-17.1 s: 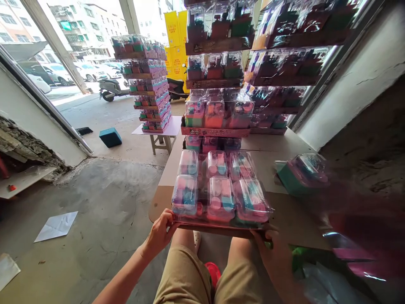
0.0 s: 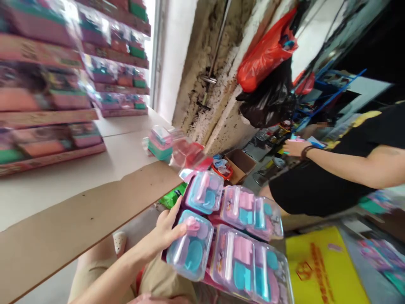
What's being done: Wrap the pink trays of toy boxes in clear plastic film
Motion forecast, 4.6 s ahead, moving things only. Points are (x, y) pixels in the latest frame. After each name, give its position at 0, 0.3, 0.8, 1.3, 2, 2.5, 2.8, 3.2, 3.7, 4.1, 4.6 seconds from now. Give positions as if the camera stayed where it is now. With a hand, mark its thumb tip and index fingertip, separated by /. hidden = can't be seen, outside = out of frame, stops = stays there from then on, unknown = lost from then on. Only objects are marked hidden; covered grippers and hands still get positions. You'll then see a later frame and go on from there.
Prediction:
pink tray of toy boxes: (228, 241) (145, 211) (73, 196) (67, 198) stops
green toy box with clear lid: (161, 144) (161, 144) (161, 144) (161, 144) (161, 144) (161, 144) (161, 144) (161, 144) (161, 144) (163, 143) (184, 120)
left hand: (186, 224)/(182, 197) (42, 240)/(76, 208) outside/(12, 209) unknown

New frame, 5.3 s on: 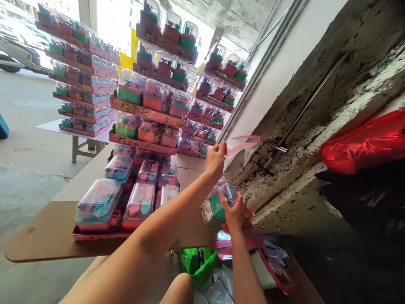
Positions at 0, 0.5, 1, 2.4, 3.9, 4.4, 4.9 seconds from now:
clear plastic bag with pink strip: (239, 160) (288, 223) outside (229, 275) (243, 299) (218, 296) outside
left hand: (223, 142)/(226, 152) (320, 235)/(287, 253) (279, 248)/(263, 268) (202, 247)/(214, 254) unknown

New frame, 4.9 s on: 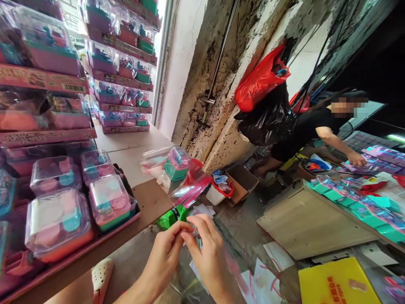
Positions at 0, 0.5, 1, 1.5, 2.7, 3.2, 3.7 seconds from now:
clear plastic bag with pink strip: (206, 266) (197, 271) (189, 258) (200, 247) (179, 248) (185, 251) (191, 253)
left hand: (188, 228)/(191, 235) (181, 234)/(189, 232) (176, 236)/(185, 227) (171, 231)/(172, 235) (179, 232)/(175, 238) unknown
right hand: (189, 232)/(188, 223) (186, 227)/(180, 231) (184, 226)/(181, 228) (231, 204)/(235, 200) (182, 222)/(180, 231) unknown

